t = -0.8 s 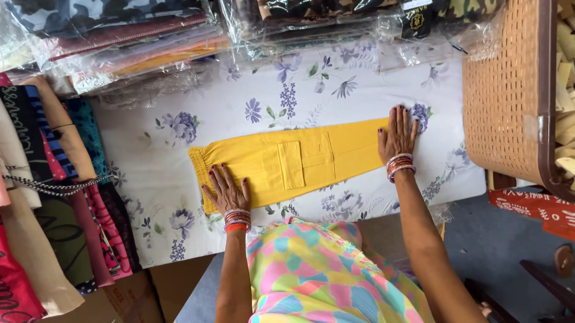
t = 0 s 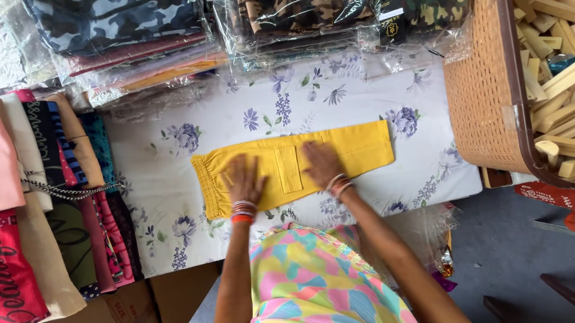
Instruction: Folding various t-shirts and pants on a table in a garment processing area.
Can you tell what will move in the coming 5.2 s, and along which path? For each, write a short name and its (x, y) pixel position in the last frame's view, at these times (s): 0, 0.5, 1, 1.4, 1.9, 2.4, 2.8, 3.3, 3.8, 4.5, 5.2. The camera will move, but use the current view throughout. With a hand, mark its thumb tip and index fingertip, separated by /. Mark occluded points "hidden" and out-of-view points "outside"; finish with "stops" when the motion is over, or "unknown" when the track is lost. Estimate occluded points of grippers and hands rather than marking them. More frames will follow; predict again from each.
yellow cargo pants: (289, 168) (289, 168) (288, 167) (293, 166) (291, 172) (272, 176) (269, 178) (269, 178) (269, 178) (272, 180) (279, 186)
left hand: (266, 176)/(254, 155) (236, 176)/(218, 160) (237, 193)/(222, 180) (235, 199)/(224, 189) (235, 201)/(225, 190) (236, 202)/(226, 190) (275, 181)/(270, 166) (313, 179)/(306, 154) (312, 176)/(305, 151) (317, 172)/(310, 162) (331, 161)/(331, 156)
right hand: (301, 170)/(304, 144) (373, 134)/(390, 115) (375, 139)/(393, 131) (380, 135)/(388, 136) (365, 141)/(375, 129) (317, 164)/(319, 148) (360, 143)/(362, 132) (316, 161)/(322, 135) (320, 167)/(324, 143) (335, 171)/(348, 156) (336, 179)/(348, 161)

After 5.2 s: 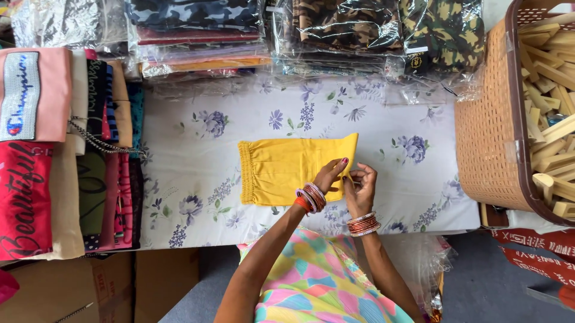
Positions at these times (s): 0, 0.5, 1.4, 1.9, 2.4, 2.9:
yellow cargo pants: (295, 170) (289, 167) (277, 170) stops
left hand: (344, 160)/(343, 161) (321, 161)/(321, 162) (263, 166)/(264, 163) (252, 169)/(241, 152) (287, 166)/(278, 147) (262, 162)/(253, 147)
right hand: (345, 178)/(359, 164) (295, 207)/(297, 194) (304, 216)/(301, 214) (289, 186)/(291, 162) (288, 172)/(292, 150) (285, 163)/(295, 138)

